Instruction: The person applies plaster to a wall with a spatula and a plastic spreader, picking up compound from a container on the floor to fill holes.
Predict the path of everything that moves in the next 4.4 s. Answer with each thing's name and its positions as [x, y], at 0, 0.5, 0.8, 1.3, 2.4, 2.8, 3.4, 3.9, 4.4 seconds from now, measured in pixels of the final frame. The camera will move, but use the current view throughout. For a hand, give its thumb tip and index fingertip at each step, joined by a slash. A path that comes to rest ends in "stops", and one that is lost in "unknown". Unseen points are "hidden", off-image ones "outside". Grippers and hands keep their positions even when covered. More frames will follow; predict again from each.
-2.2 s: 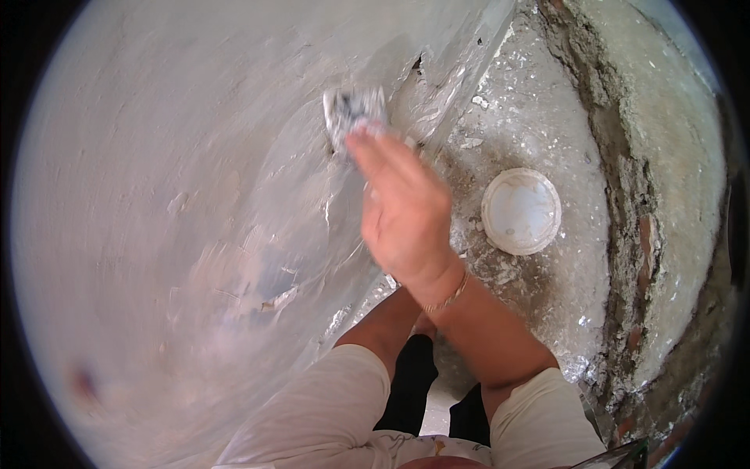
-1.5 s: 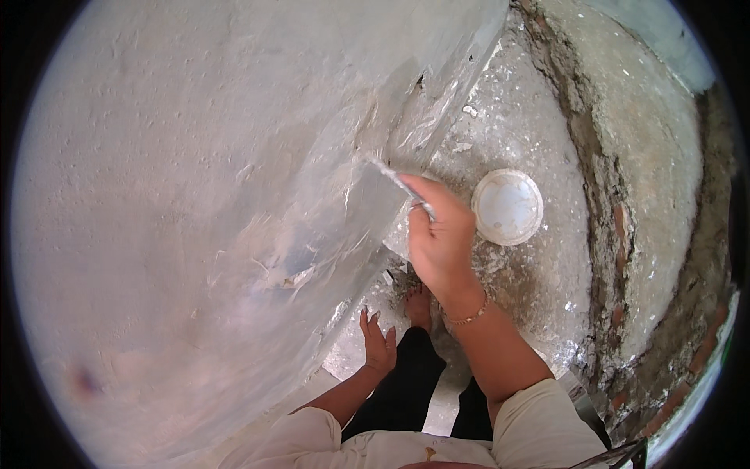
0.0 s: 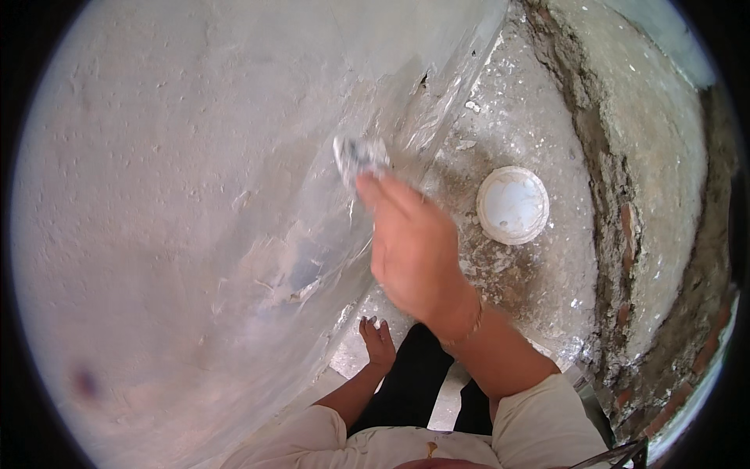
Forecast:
plaster-covered plastic spreader: [362, 163] [368, 175] [411, 196] [357, 228] [337, 273] [341, 253] [423, 121] [399, 178] [323, 263]
right hand: [398, 214]/[371, 175] [375, 226]/[367, 180] [430, 223]/[421, 188] [395, 259]/[368, 224] [362, 306]/[350, 267] [346, 289]/[339, 257] [419, 147]/[426, 121] [417, 212]/[407, 184] [348, 291]/[327, 260]

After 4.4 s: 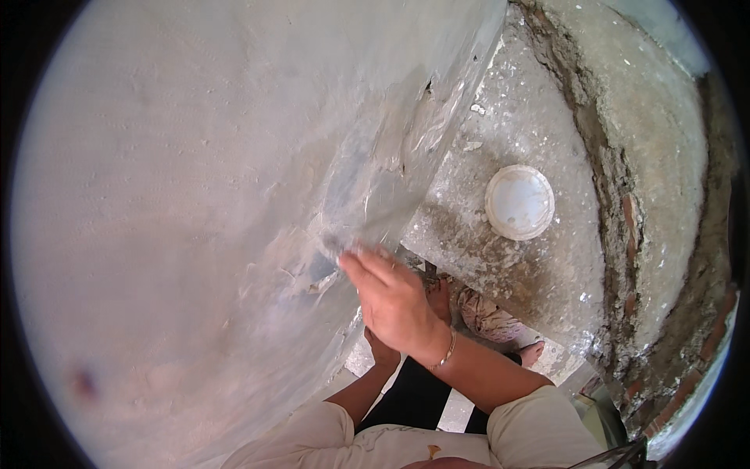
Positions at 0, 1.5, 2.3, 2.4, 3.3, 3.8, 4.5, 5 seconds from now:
plaster-covered plastic spreader: [341, 252] [303, 286] [531, 308] [557, 343] [585, 369] [644, 373] [582, 347] [554, 304]
left hand: [392, 327]/[380, 319] [409, 324]/[395, 318] [416, 319]/[401, 310] [432, 309]/[424, 305] [470, 294]/[459, 293] [486, 301]/[467, 294] [531, 191]/[498, 185] [489, 195]/[472, 189]
right hand: [364, 278]/[345, 248] [330, 319]/[308, 286] [525, 302]/[528, 285] [562, 338]/[565, 327] [599, 367]/[598, 352] [659, 374]/[657, 355] [599, 348]/[595, 331] [568, 303]/[569, 291]

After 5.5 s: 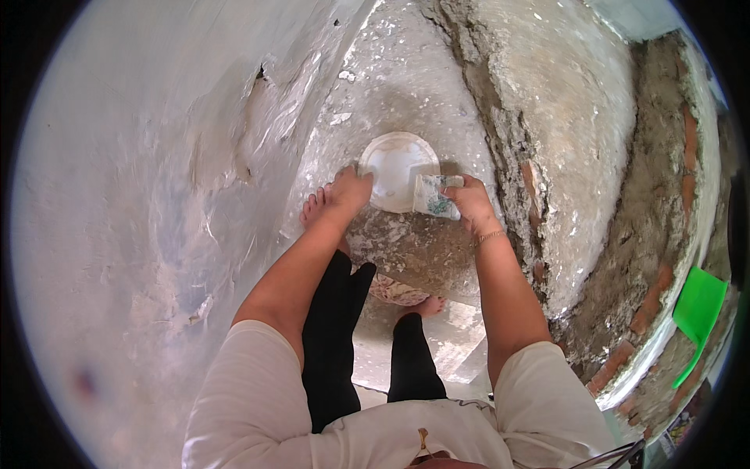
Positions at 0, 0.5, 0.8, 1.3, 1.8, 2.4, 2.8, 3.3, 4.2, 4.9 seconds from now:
plaster-covered plastic spreader: [437, 196] [438, 160] [424, 160] [439, 169] [431, 198] [431, 213] [415, 221] [404, 214] [405, 201] [398, 159]
left hand: [371, 172]/[351, 167] [383, 213]/[357, 160] [385, 212]/[356, 159] [380, 184]/[354, 166] [365, 184]/[349, 180] [374, 193]/[360, 193] [372, 194]/[358, 192] [369, 198]/[356, 198] [374, 193]/[364, 196] [380, 192]/[353, 170]
right hand: [443, 191]/[443, 182] [447, 163]/[449, 156] [437, 150]/[440, 140] [444, 169]/[448, 158] [436, 199]/[441, 193] [442, 220]/[442, 214] [422, 228]/[422, 223] [410, 224]/[410, 221] [411, 211]/[412, 209] [408, 177]/[408, 162]

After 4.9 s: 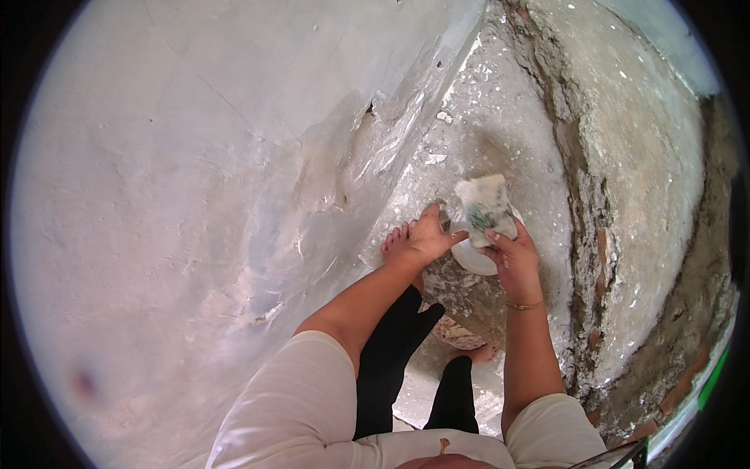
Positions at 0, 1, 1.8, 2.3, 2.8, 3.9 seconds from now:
plaster-covered plastic spreader: [486, 210] [398, 135] [410, 117] [433, 103] [406, 96] [425, 100]
left hand: [462, 237]/[439, 211] [458, 231]/[433, 206] [455, 223]/[433, 205] stops
right hand: [493, 229]/[494, 214] [418, 130]/[420, 118] [410, 114]/[416, 119] [429, 108]/[434, 108] [403, 107]/[415, 111] [430, 108]/[434, 116]

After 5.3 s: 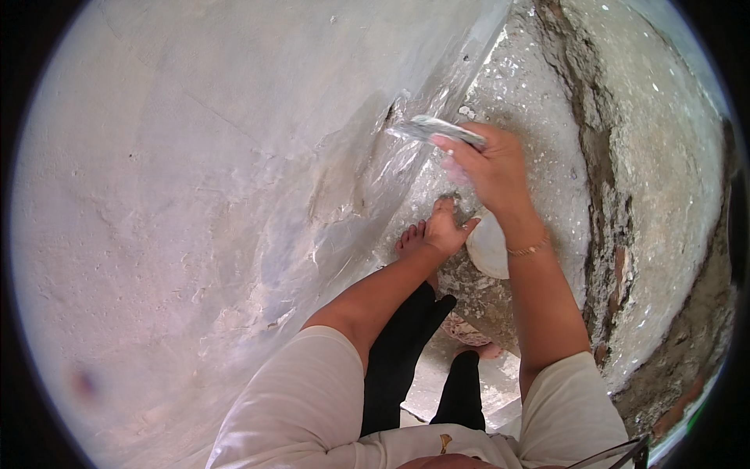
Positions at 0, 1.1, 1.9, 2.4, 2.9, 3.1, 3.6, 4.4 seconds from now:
plaster-covered plastic spreader: [436, 132] [480, 153] [443, 106] [431, 100] [424, 137] [459, 145] [456, 168] [445, 135]
left hand: [475, 222]/[454, 201] [482, 225]/[462, 200] [477, 220]/[458, 203] [482, 222]/[461, 198] [485, 221]/[468, 197] [482, 223]/[467, 199] [449, 243]/[426, 219] [481, 225]/[463, 204]
right hand: [444, 135]/[446, 138] [491, 185]/[494, 157] [461, 111]/[466, 95] [452, 109]/[453, 91] [443, 148]/[450, 133] [469, 158]/[474, 148] [466, 171]/[466, 159] [462, 132]/[461, 119]

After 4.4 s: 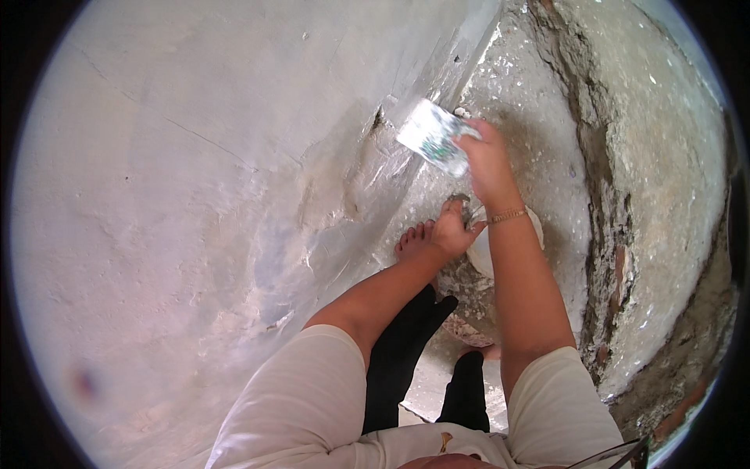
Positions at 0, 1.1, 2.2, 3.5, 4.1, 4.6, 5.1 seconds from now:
plaster-covered plastic spreader: [437, 137] [443, 143] [431, 189] [394, 132] [390, 147] [376, 219] [364, 248]
left hand: [480, 226]/[462, 205] [474, 228]/[463, 204] [481, 233]/[463, 206] [457, 254]/[433, 234] [466, 248]/[442, 229] [477, 235]/[453, 211] [486, 247]/[460, 220]
right hand: [454, 134]/[454, 121] [464, 144]/[465, 127] [451, 197]/[454, 183] [409, 152]/[409, 132] [402, 177]/[396, 152] [398, 239]/[381, 216] [379, 275]/[360, 258]

